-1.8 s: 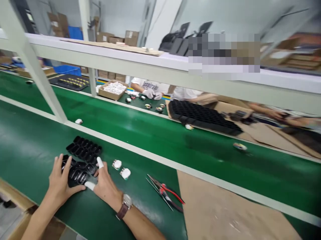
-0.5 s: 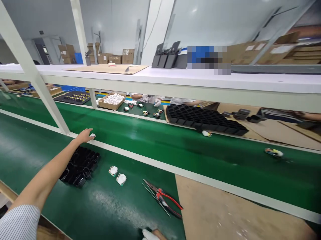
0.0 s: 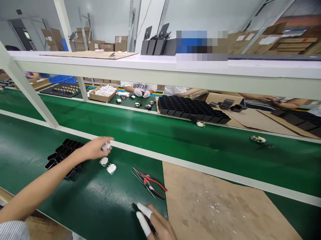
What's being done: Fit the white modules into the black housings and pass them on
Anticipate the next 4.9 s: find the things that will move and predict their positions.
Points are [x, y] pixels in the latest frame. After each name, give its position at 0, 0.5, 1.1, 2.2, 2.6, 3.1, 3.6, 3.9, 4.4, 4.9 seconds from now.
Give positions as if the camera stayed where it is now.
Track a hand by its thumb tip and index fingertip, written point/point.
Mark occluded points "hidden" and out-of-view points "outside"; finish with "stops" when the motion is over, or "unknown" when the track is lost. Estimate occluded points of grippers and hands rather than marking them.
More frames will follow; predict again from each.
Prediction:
white module with circuit board: [106, 147] [99, 170] [99, 158] [122, 194] [123, 192] [123, 192] [123, 181] [119, 178] [118, 176] [118, 180]
black oval housing: hidden hidden hidden [112, 175] [113, 173] [112, 175] [114, 176] [113, 177] [114, 178] [114, 182]
left hand: [106, 150]/[112, 140] [101, 171]/[104, 154] [80, 165]/[79, 163] [113, 179]/[114, 180] [114, 178]/[114, 178] [114, 181]/[117, 169] [115, 182]/[117, 162] [114, 183]/[117, 163] [115, 184]/[117, 163] [115, 188]/[120, 167]
right hand: [140, 214]/[135, 199] [113, 171]/[110, 160] [105, 166]/[99, 159] [126, 204]/[124, 188] [126, 203]/[125, 185] [127, 200]/[127, 179] [129, 189]/[126, 176] [126, 187]/[124, 170] [123, 185]/[122, 167] [124, 188]/[120, 181]

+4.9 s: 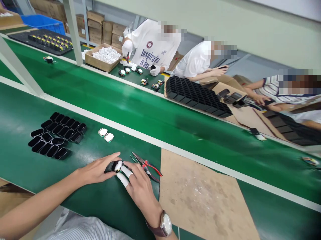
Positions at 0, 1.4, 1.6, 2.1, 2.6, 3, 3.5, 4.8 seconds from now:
metal tweezers: [137, 163] [133, 168] [135, 170] [130, 172] stops
left hand: [113, 172]/[120, 153] [102, 148]/[102, 156] [113, 161]/[112, 141] [117, 169]/[118, 163] [118, 173]/[118, 166] [118, 171]/[120, 165] [117, 170]/[123, 164] [115, 170]/[122, 159]
right hand: [124, 174]/[121, 168] [142, 178]/[134, 171] [139, 178]/[134, 169] [138, 183]/[131, 184] [136, 180]/[129, 173] [136, 180]/[129, 182] [139, 181]/[132, 185] [137, 178]/[131, 182]

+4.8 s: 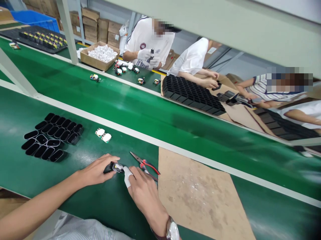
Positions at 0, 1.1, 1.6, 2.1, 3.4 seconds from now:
white module with circuit board: [118, 167] [120, 169] [120, 168] [119, 168] [127, 171]
black oval housing: [112, 167] [113, 169] [113, 168] [112, 168] [122, 170]
metal tweezers: [127, 171] hidden hidden [146, 181] [135, 173]
left hand: [113, 171]/[120, 159] [113, 171]/[119, 163] [113, 172]/[118, 160] [113, 171]/[118, 161] [116, 173]/[121, 173]
right hand: [135, 178]/[129, 182] [130, 177]/[127, 166] [130, 177]/[127, 167] [125, 177]/[118, 167] [141, 183]/[134, 171]

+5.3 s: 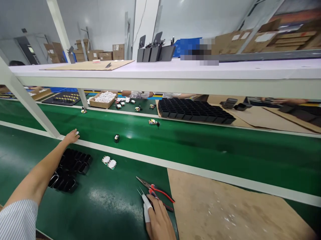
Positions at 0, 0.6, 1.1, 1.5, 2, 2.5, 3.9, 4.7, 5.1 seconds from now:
metal tweezers: [142, 195] [139, 195] [138, 188] [141, 190] stops
white module with circuit board: [77, 134] [116, 173] [118, 181] [118, 181] [120, 186] [123, 187] [120, 192] stops
black oval housing: hidden hidden hidden hidden hidden [113, 181] [114, 192] stops
left hand: [83, 132]/[82, 129] [116, 177]/[123, 167] [102, 174]/[105, 161] [71, 172]/[73, 160] [85, 171]/[84, 172] [114, 187]/[112, 190] [120, 199]/[119, 187] [120, 201]/[120, 189] [120, 201]/[121, 189]
right hand: [155, 215]/[143, 200] [151, 211]/[140, 198] [145, 196]/[137, 189] [138, 192]/[133, 184] [124, 189]/[118, 178] [125, 197]/[126, 178] [126, 200]/[122, 184] [123, 200]/[118, 189] [125, 201]/[120, 190]

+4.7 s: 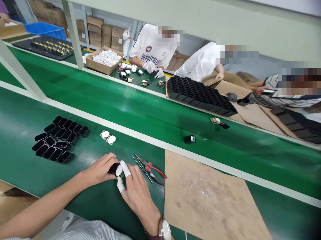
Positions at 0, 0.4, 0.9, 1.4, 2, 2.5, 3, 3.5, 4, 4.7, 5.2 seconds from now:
metal tweezers: [144, 171] [144, 171] [144, 171] [136, 167] [131, 171] [140, 174] [149, 177] [142, 176] [135, 175] [128, 181] [127, 180]
left hand: [118, 175]/[119, 164] [120, 176]/[121, 165] [119, 174]/[121, 164] [115, 171]/[123, 159] [117, 175]/[122, 164] [117, 175]/[122, 163] [115, 173]/[120, 156] [117, 175]/[121, 157] [117, 179]/[125, 163] [120, 183]/[125, 167] [119, 184]/[126, 167]
right hand: [124, 176]/[119, 166] [127, 178]/[122, 168] [120, 178]/[116, 170] [142, 183]/[136, 169] [140, 181]/[133, 169] [128, 177]/[124, 166] [125, 177]/[117, 168] [129, 176]/[128, 162] [142, 184]/[137, 174] [139, 193]/[130, 193] [137, 192]/[130, 192]

